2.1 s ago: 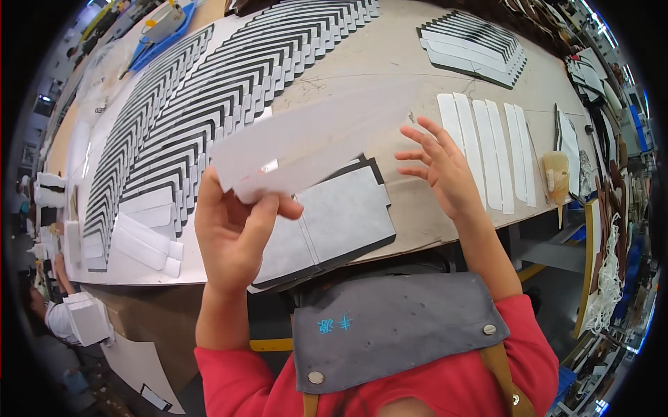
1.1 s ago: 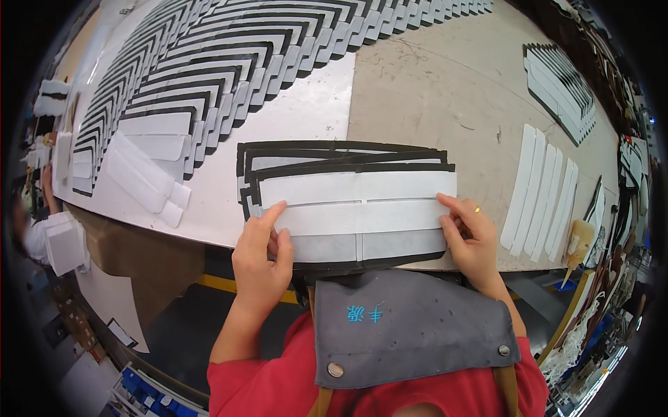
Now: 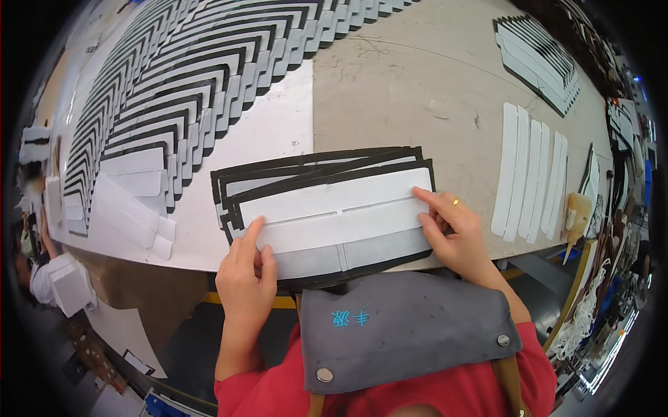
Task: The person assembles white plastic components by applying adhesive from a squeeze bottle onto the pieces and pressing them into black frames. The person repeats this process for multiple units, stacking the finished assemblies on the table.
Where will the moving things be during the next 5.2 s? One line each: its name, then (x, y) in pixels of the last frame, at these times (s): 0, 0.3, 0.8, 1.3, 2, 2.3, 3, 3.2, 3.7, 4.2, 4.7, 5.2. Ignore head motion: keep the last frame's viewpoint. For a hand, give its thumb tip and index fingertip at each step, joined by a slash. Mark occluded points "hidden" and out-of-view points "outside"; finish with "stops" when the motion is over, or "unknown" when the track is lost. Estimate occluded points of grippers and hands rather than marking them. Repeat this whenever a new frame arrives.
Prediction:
white slotted plastic strip: (337, 212) (336, 211) (340, 209) (341, 212) (337, 213) (336, 207) (345, 201) (350, 195) (468, 95) (504, 62) (507, 62) (521, 60)
black-edged gray panel: (338, 227) (338, 227) (340, 228) (341, 225) (338, 226) (337, 224) (353, 227) (354, 218) (474, 109) (506, 71) (506, 72) (521, 68)
left hand: (266, 250)/(261, 219) (263, 249)/(262, 221) (327, 225)/(335, 212) (324, 232)/(336, 218) (288, 241)/(291, 213) (250, 231)/(228, 208) (270, 203)/(246, 161) (264, 191)/(244, 147) (395, 53)/(399, 14) (479, 34)/(479, 12) (479, 32)/(476, 9) (489, 207)/(491, 196)
right hand: (423, 217)/(416, 191) (422, 216)/(416, 191) (360, 179)/(360, 169) (359, 186)/(357, 180) (358, 185)/(358, 174) (360, 183)/(366, 177) (408, 206)/(418, 192) (431, 207)/(443, 192) (553, 124)/(546, 119) (549, 83)/(554, 84) (549, 85)/(550, 82) (544, 91)/(546, 85)

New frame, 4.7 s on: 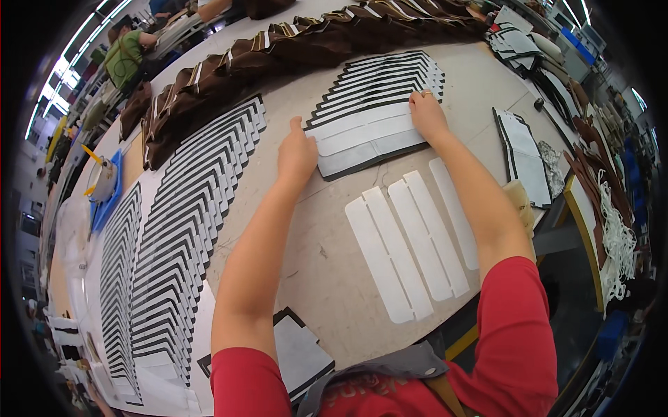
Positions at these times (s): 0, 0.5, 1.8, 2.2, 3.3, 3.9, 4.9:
white slotted plastic strip: (388, 255) (388, 255) (242, 299) (295, 344) (306, 341) (294, 348) (298, 351)
black-edged gray panel: (299, 354) (299, 354) (299, 354) (299, 354) (299, 354) (299, 354) (274, 369)
left hand: (310, 138)/(296, 118) (384, 303)/(381, 293) (207, 387)/(194, 373) (252, 399)/(238, 401) (251, 396)/(237, 379) (245, 395)/(234, 378) (275, 374)/(271, 369)
right hand: (412, 105)/(412, 100) (380, 147)/(378, 137) (302, 268)/(303, 233) (327, 337)/(311, 322) (333, 334)/(314, 326) (323, 338)/(302, 328) (267, 340)/(262, 337)

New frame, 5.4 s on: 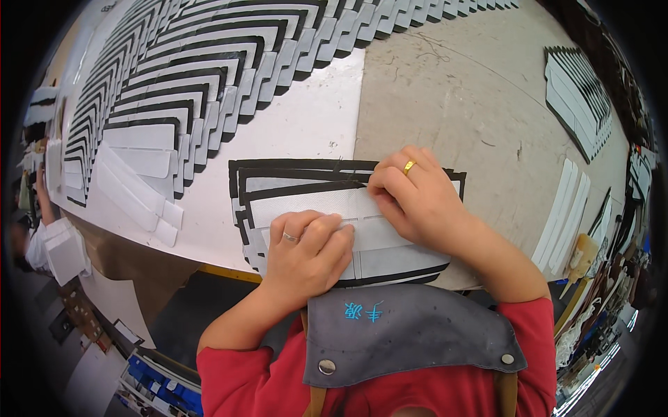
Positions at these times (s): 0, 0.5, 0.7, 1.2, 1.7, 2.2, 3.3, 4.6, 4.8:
white slotted plastic strip: (355, 217) (356, 213) (353, 213) (371, 204) (547, 108) (551, 94) (550, 95) (566, 103) (566, 103)
black-edged gray panel: (356, 230) (357, 230) (355, 233) (374, 226) (544, 123) (547, 104) (545, 105) (560, 109) (560, 109)
white slotted plastic strip: (557, 214) (557, 214) (557, 214) (557, 214) (557, 214) (557, 214) (557, 214) (549, 199) (560, 189)
left hand: (339, 238)/(347, 233) (281, 226)/(276, 195) (243, 217)/(225, 183) (247, 205)/(231, 170) (504, 48)/(504, 9) (524, 58)/(524, 31) (529, 67)/(528, 58) (518, 261)/(521, 254) (546, 240)/(546, 234)
right hand: (379, 193)/(377, 186) (382, 183)/(376, 174) (392, 190)/(386, 177) (457, 208)/(459, 187) (587, 153)/(586, 140) (579, 122)/(585, 121) (585, 119)/(586, 117) (606, 229)/(609, 219) (609, 250)/(615, 241)

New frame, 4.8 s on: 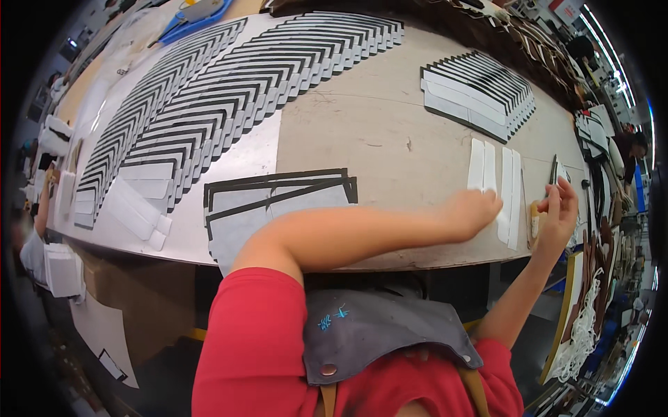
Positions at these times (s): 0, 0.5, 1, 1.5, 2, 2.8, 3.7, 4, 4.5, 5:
white slotted plastic strip: (481, 169) (351, 146) (292, 221) (294, 234) (299, 233) (291, 233) stops
black-edged gray panel: (277, 214) (277, 214) (277, 214) (277, 214) (277, 214) (277, 214) (297, 247) (294, 246) (288, 240) (288, 240)
left hand: (483, 216)/(481, 211) (288, 174)/(292, 152) (229, 253)/(215, 248) (234, 261)/(231, 236) (238, 261)/(233, 234) (233, 260)/(229, 233) (276, 247)/(278, 231) (275, 251)/(275, 241) (275, 249)/(270, 245) (259, 257)/(250, 231)
right hand: (553, 190)/(557, 179) (432, 142)/(431, 129) (370, 224)/(372, 194) (366, 232)/(352, 213) (370, 230)/(355, 211) (361, 229)/(348, 206) (299, 204)/(297, 197) (298, 207)/(294, 202) (298, 242)/(275, 228) (302, 243)/(274, 228)

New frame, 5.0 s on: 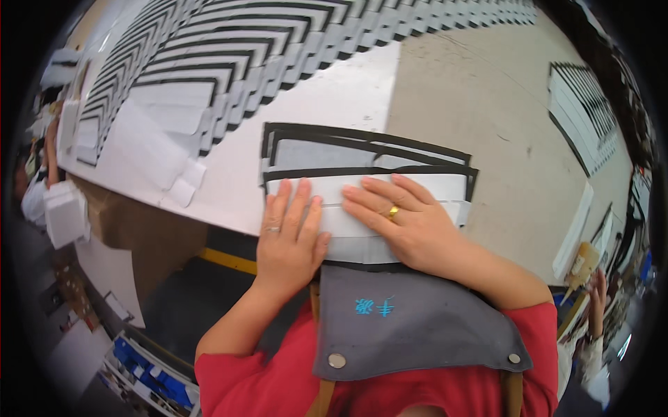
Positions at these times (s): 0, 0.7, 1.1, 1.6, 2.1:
left hand: (323, 230)/(317, 198) (318, 234)/(348, 202) (325, 226)/(353, 198) (348, 230)/(354, 218) (329, 231)/(303, 187)
right hand: (384, 226)/(354, 203) (432, 191)/(426, 174) (396, 184)/(391, 178) (384, 184)/(393, 171) (386, 183)/(398, 171)

